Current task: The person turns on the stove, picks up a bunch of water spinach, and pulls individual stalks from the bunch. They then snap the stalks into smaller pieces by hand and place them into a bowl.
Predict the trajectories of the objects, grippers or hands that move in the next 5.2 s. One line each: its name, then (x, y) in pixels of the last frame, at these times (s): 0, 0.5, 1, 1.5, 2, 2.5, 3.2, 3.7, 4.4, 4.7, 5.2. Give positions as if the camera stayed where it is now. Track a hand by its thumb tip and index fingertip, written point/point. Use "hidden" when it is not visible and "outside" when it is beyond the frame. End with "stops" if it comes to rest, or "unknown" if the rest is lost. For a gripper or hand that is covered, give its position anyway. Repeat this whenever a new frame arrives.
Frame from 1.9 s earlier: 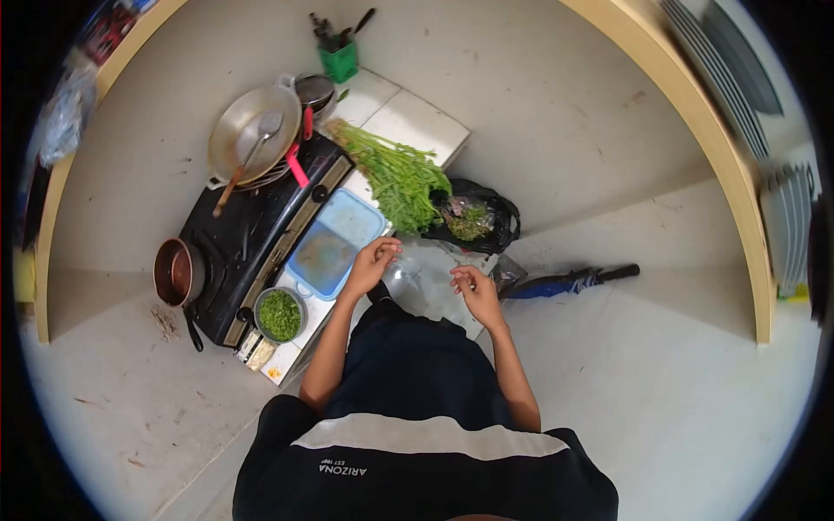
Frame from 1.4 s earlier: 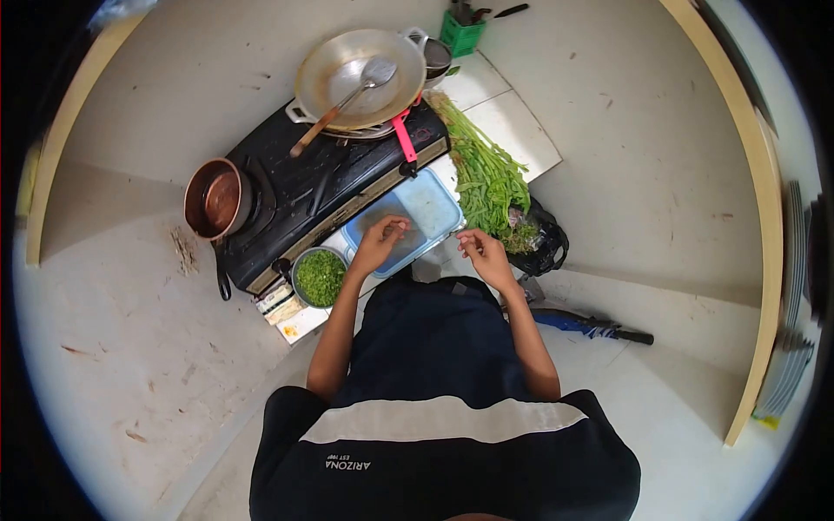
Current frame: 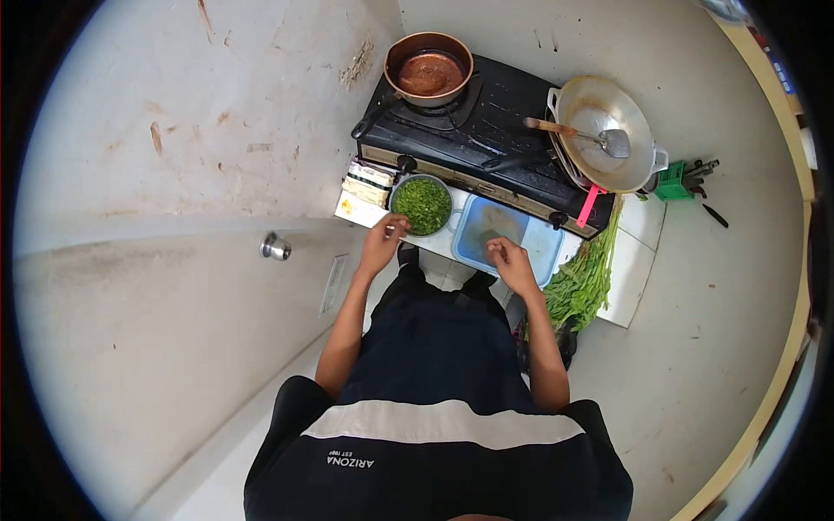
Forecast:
left hand: (403, 220)/(406, 216) (339, 139)/(351, 137) (338, 140)/(354, 142) (358, 153)/(372, 158) (389, 162)/(388, 161) (407, 168)/(400, 170) (407, 162)/(400, 168) (408, 161)/(405, 170) stops
right hand: (492, 245)/(490, 243) (404, 141)/(397, 144) (384, 100)/(384, 111) (425, 110)/(432, 129) (437, 108)/(446, 125) (441, 109)/(453, 128) (441, 108)/(455, 126) (438, 109)/(452, 127) stops

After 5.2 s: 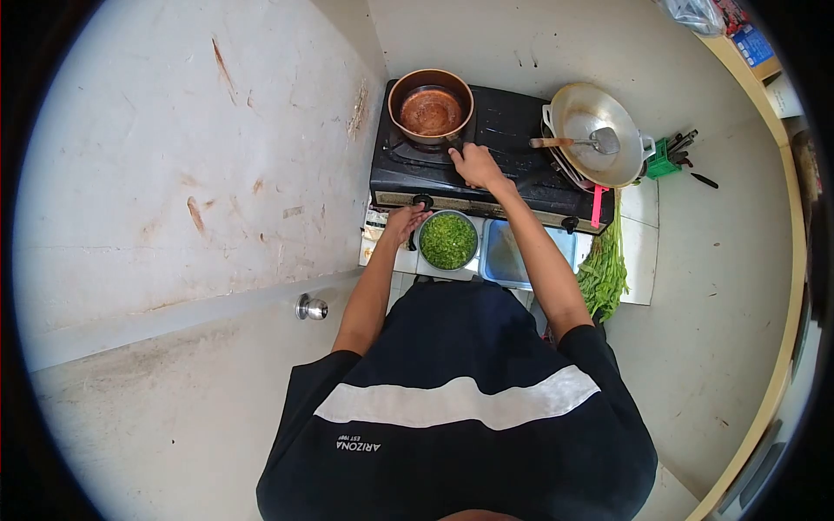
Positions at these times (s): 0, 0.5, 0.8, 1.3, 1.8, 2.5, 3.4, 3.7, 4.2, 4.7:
right hand: (450, 146)/(464, 165) (453, 149)/(467, 153) (457, 143)/(471, 152) (458, 136)/(474, 144) (458, 136)/(473, 145) (458, 136)/(472, 144) (458, 138)/(472, 143) (457, 138)/(472, 137) (455, 144)/(470, 143) (453, 148)/(468, 148)

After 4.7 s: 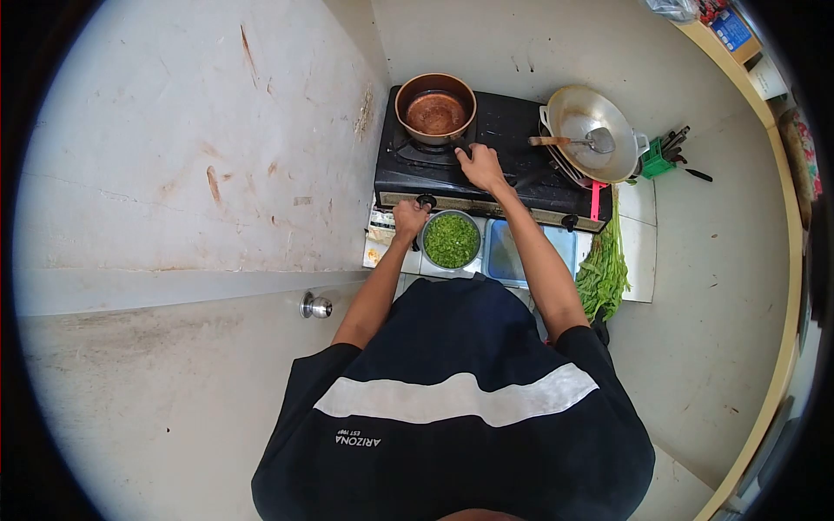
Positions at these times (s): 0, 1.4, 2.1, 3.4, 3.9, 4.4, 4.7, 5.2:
water spinach stalk: hidden hidden hidden hidden hidden (624, 266) (650, 257) (646, 273)
left hand: (427, 202)/(422, 211) (452, 243)/(453, 246) (517, 295)/(514, 297) (579, 275)/(576, 277) (602, 276)/(603, 265) (601, 276)/(601, 266) (611, 268)/(611, 261) (649, 237)/(642, 232)
right hand: (456, 147)/(470, 147) (489, 243)/(501, 229) (540, 334)/(542, 326) (582, 326)/(581, 322) (634, 295)/(634, 294) (630, 279)/(631, 276) (659, 284)/(658, 280) (650, 305)/(653, 302)

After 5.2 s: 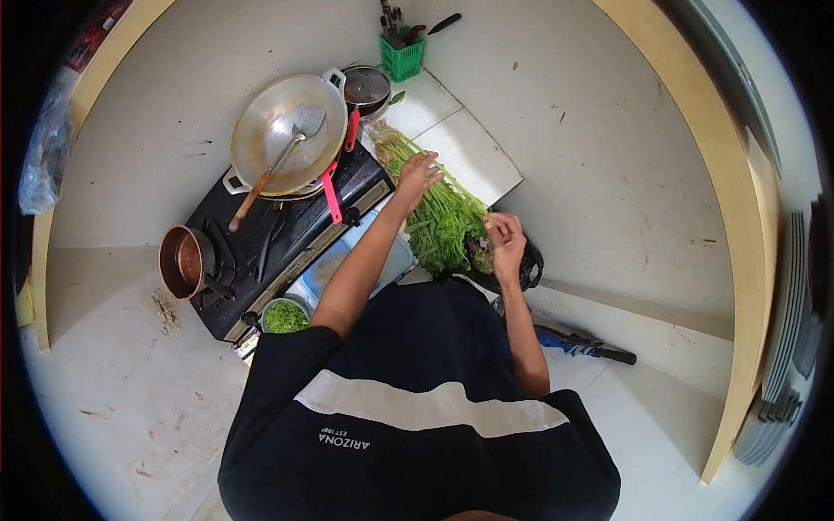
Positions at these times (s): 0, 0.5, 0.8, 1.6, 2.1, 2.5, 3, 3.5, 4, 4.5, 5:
water spinach stalk: (459, 190) (438, 185) (437, 178) (397, 183) (375, 197) (347, 205) (334, 241) (321, 290) (302, 287) stops
left hand: (432, 151)/(428, 148) (415, 147)/(420, 138) (413, 135)/(419, 122) (386, 142)/(395, 125) (367, 164)/(376, 152) (322, 191)/(335, 176) (311, 253)/(314, 247) (292, 339)/(284, 335) (262, 331)/(253, 325) (269, 340)/(249, 333) (268, 333)/(253, 323)
right hand: (489, 221)/(490, 214) (479, 241)/(474, 229) (478, 235)/(476, 224) (461, 191)/(458, 188) (396, 134)/(395, 129) (399, 144)/(404, 123) (327, 237)/(316, 229) (338, 239)/(335, 245) (335, 256)/(333, 258) (329, 266)/(329, 271) (334, 279)/(333, 282)

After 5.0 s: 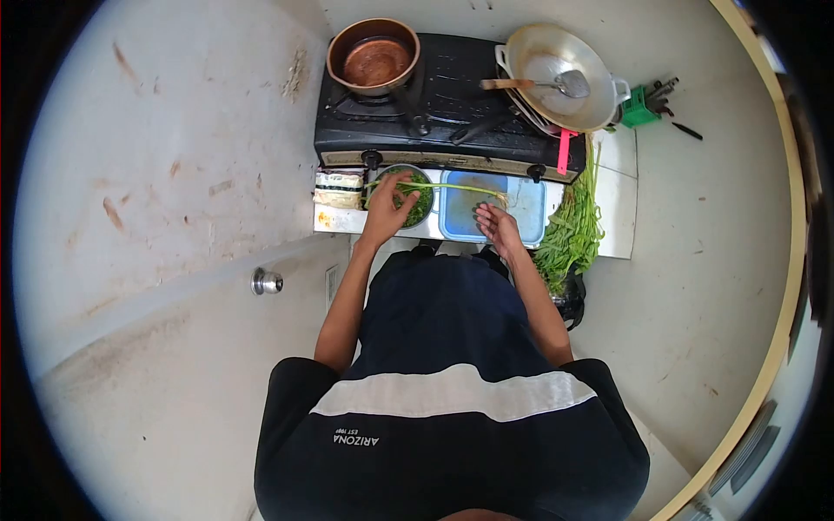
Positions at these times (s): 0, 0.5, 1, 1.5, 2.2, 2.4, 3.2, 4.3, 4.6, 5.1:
bunch of water spinach: (572, 228) (572, 228) (572, 228) (577, 215) (577, 218) (579, 218) (575, 218) (579, 213) stops
left hand: (416, 191)/(409, 169) (516, 207)/(521, 190) (568, 225)/(572, 216) (580, 227)/(586, 217) (582, 219)/(588, 210) (584, 217)/(589, 208) (577, 220)/(586, 208) stops
right hand: (491, 202)/(481, 203) (543, 232)/(533, 227) (595, 245)/(586, 241) (596, 219)/(602, 214) (601, 225)/(601, 217) (605, 227)/(608, 219) (592, 195)/(595, 184) (608, 201)/(615, 192) (593, 203)/(597, 198) (604, 203)/(606, 201)

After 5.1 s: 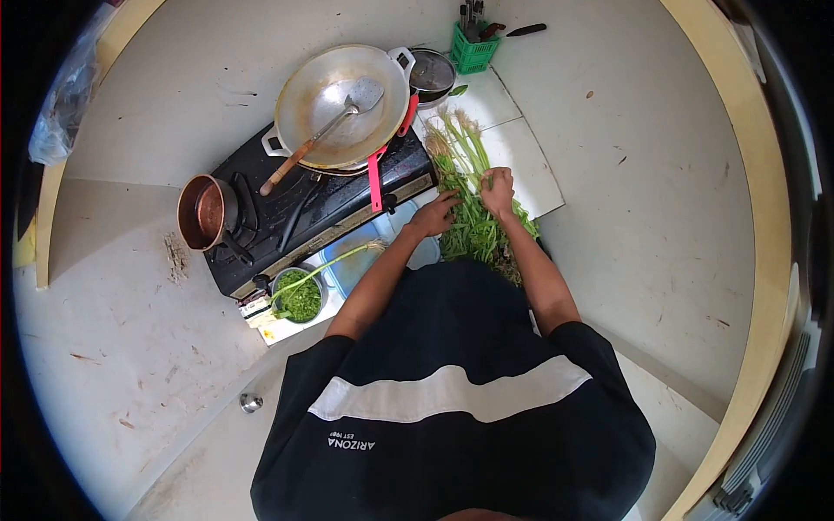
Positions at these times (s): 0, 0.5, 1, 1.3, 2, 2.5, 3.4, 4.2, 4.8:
bunch of water spinach: (469, 199) (474, 205) (477, 207) (476, 212) (488, 209) (486, 214) (472, 212) (471, 221) (471, 221)
water spinach stalk: hidden hidden hidden hidden (464, 169) (478, 163) (442, 178) (426, 199) (369, 232)
left hand: (453, 216)/(464, 198) (477, 168)/(479, 165) (467, 165)/(470, 165) (466, 167)/(469, 165) (469, 165)/(468, 159) (478, 147)/(479, 144) (439, 171)/(452, 162) (419, 204)/(436, 197) (368, 252)/(377, 235)
right hand: (483, 176)/(486, 172) (484, 184)/(483, 179) (492, 210)/(490, 197) (490, 200)/(496, 193) (519, 187)/(514, 186) (514, 209)/(524, 207) (482, 191)/(490, 174) (473, 129)/(464, 126) (422, 216)/(412, 218)

